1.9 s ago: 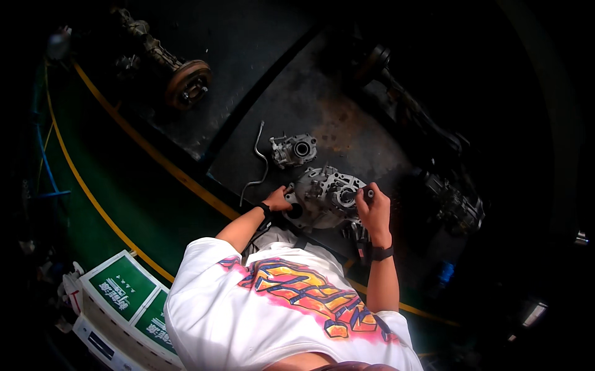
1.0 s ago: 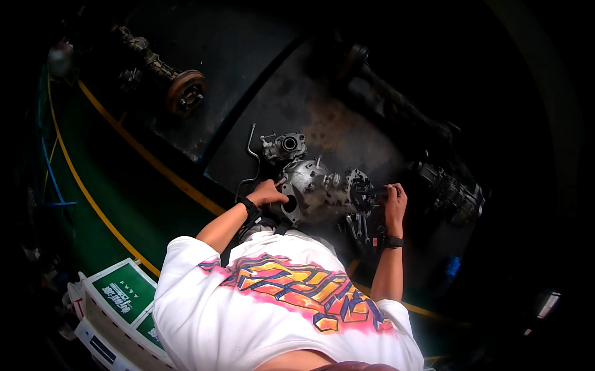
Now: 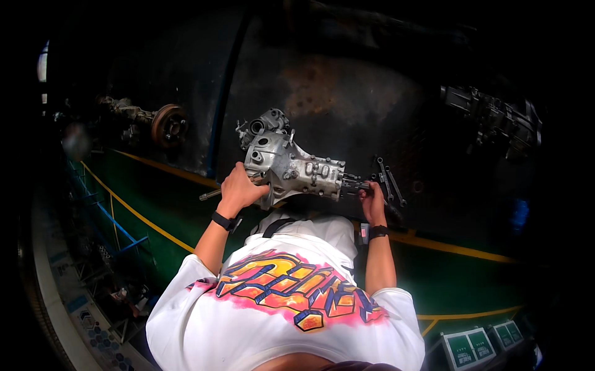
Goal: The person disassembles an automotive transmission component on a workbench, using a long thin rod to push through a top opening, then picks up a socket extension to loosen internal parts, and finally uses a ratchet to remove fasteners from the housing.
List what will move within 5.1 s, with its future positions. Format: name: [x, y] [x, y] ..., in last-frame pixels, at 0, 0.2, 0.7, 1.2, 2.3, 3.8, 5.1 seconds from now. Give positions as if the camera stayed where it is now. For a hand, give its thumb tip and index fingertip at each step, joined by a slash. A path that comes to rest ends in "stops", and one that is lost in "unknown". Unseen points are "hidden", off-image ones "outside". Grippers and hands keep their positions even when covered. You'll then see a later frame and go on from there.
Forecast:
steel socket extension bar: [218, 193] [217, 194] [220, 201] [228, 201] [278, 200] [363, 180] [346, 178]
left hand: [264, 189]/[243, 171] [264, 188]/[242, 171] [268, 195]/[244, 179] [271, 189]/[254, 176] [293, 187]/[292, 203] [377, 188]/[362, 189] [365, 170]/[349, 180]
right hand: [372, 183]/[366, 182] [364, 184]/[358, 183] [362, 185]/[355, 185] [368, 192]/[362, 191] [344, 196]/[344, 185] [343, 176]/[341, 171] [386, 210]/[390, 203]

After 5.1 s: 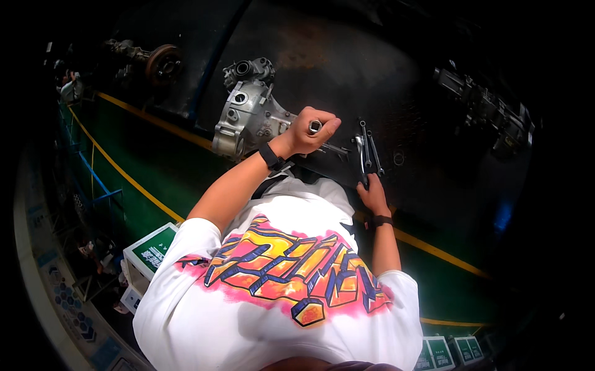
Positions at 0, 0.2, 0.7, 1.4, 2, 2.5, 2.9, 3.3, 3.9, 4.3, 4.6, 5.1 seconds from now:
ratchet wrench with dark grip: [362, 162] [374, 155] [365, 144] [401, 144] [399, 143] [391, 147] [380, 149] [386, 127] [358, 113] [342, 130] [352, 118] [340, 137]
left hand: [337, 122]/[319, 132] [339, 117]/[320, 128] [357, 127]/[354, 129] [366, 130]/[363, 129] [354, 116]/[357, 111] [360, 147]/[353, 120] [361, 137]/[358, 132] [362, 126]/[363, 119] [321, 130]/[329, 125] [314, 118]/[319, 110] [309, 127]/[325, 126] [317, 120]/[316, 108]
right hand: [359, 184]/[365, 179] [364, 186]/[371, 178] [369, 175]/[377, 161] [401, 178]/[403, 157] [398, 172]/[401, 157] [383, 176]/[391, 164] [374, 189]/[384, 173] [391, 156]/[396, 140] [392, 115]/[385, 106] [361, 168]/[363, 155] [384, 123]/[375, 108] [356, 178]/[356, 153]

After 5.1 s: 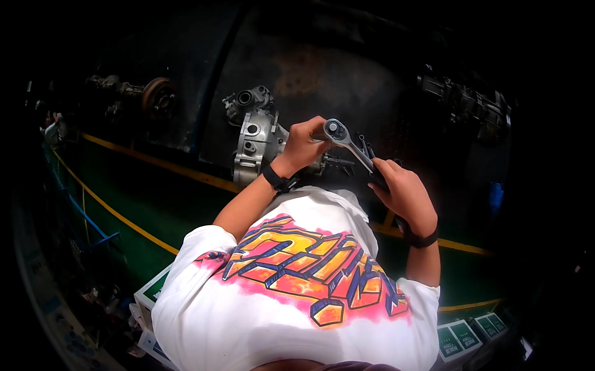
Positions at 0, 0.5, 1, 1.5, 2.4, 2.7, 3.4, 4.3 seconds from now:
steel socket extension bar: hidden [319, 147] [312, 159] [315, 162] [327, 164] [321, 158] [318, 165] [317, 170]
ratchet wrench with dark grip: [358, 153] [369, 147] [360, 163] [360, 167] [367, 160] [360, 177] [366, 166] [374, 167]
left hand: [334, 141]/[332, 130] [332, 144]/[339, 134] [324, 160]/[331, 148] [326, 163]/[332, 152] [329, 168]/[339, 162] [328, 162]/[337, 156] [324, 170]/[334, 160] [325, 175]/[334, 171]
right hand: [376, 186]/[374, 165] [396, 161]/[383, 140] [393, 178]/[378, 158] [391, 180]/[377, 162] [394, 168]/[379, 151] [375, 208]/[366, 179] [390, 178]/[392, 158] [418, 181]/[411, 161]

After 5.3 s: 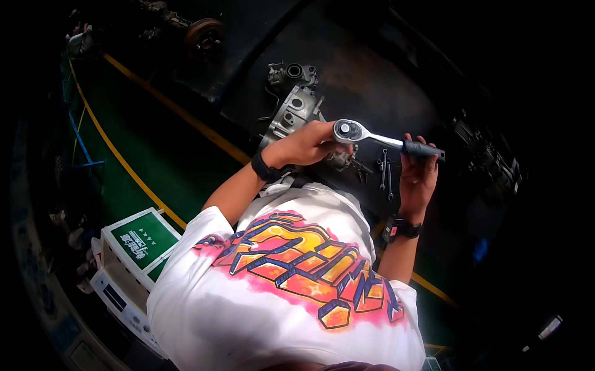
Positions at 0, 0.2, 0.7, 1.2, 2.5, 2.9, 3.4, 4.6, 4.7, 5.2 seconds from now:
steel socket extension bar: hidden hidden hidden hidden [309, 115] [317, 129] [311, 127] [295, 126] [297, 128] [318, 122]
ratchet wrench with dark grip: [389, 141] [367, 121] [367, 120] [367, 116] [369, 109] [372, 111] [370, 116] [356, 135] [355, 134] [375, 102]
left hand: [333, 143]/[346, 138] [322, 121]/[333, 119] [318, 124]/[330, 122] [320, 114]/[331, 110] [319, 119]/[329, 110] [325, 128]/[334, 120] [324, 126]/[330, 117] [300, 119]/[315, 110] [299, 123]/[316, 112] [326, 123]/[333, 112]
right hand: [430, 152]/[424, 137] [417, 139]/[413, 123] [414, 140]/[410, 124] [409, 141]/[406, 125] [405, 118]/[407, 105] [406, 108]/[405, 99] [403, 123]/[410, 106] [395, 155]/[402, 148] [395, 151]/[402, 145] [409, 90]/[405, 81]

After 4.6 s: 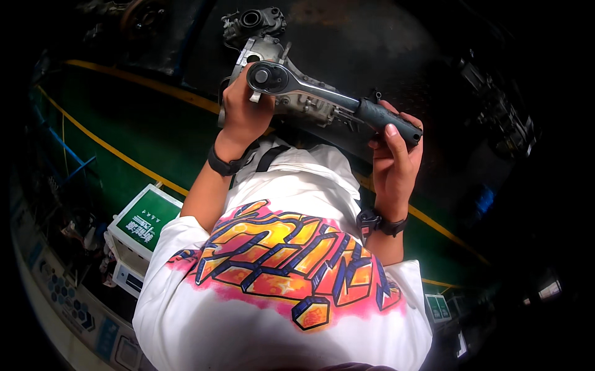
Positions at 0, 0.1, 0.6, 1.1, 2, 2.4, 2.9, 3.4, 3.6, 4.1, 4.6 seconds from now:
steel socket extension bar: [256, 96] [258, 98] [282, 89] [270, 79] [262, 72] [280, 87] [264, 74] [280, 77] [286, 79] [286, 76] [259, 93]
ratchet wrench with dark grip: [335, 98] [334, 96] [359, 49] [347, 86] [328, 89] [346, 32] [345, 90] [337, 20] [362, 46] [364, 53] [346, 53]
left hand: [261, 84]/[278, 71] [261, 90]/[278, 75] [292, 88]/[299, 74] [285, 73]/[287, 60] [278, 67]/[278, 53] [293, 85]/[307, 71] [287, 68]/[284, 55] [304, 83]/[316, 65] [302, 84]/[307, 73] [299, 79]/[298, 66] [279, 96]/[288, 86]
right hand: [388, 126]/[399, 113] [389, 121]/[399, 108] [406, 34]/[400, 20] [377, 123]/[396, 108] [356, 137]/[372, 117] [392, 19]/[381, 4] [372, 131]/[395, 116] outside [403, 48]/[402, 28] [405, 66]/[406, 44] [406, 58]/[405, 33]

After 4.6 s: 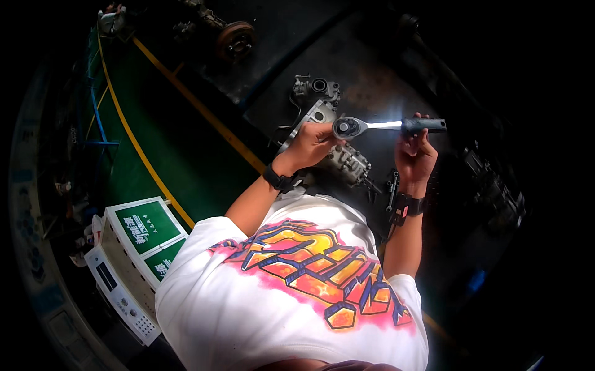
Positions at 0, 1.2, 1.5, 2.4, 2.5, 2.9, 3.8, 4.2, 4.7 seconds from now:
steel socket extension bar: [326, 136] hidden hidden hidden hidden [327, 152] [331, 159] [334, 159] hidden
ratchet wrench with dark grip: [389, 125] [371, 174] [385, 144] [354, 121] [368, 127] [374, 170] [384, 157] [386, 149] [375, 126]
left hand: [339, 143]/[347, 137] [321, 158]/[335, 148] [337, 158]/[346, 149] [333, 167]/[342, 164] [333, 165]/[343, 159] [333, 156]/[344, 148] [336, 161]/[345, 154] [343, 162]/[346, 153] [343, 164]/[352, 154]
right hand: [425, 133]/[426, 116] [397, 201]/[406, 181] [419, 149]/[422, 131] [363, 85]/[352, 70] [393, 102]/[387, 89] [396, 201]/[405, 186] [414, 169]/[420, 153] [413, 149]/[416, 129] [396, 107]/[390, 88]

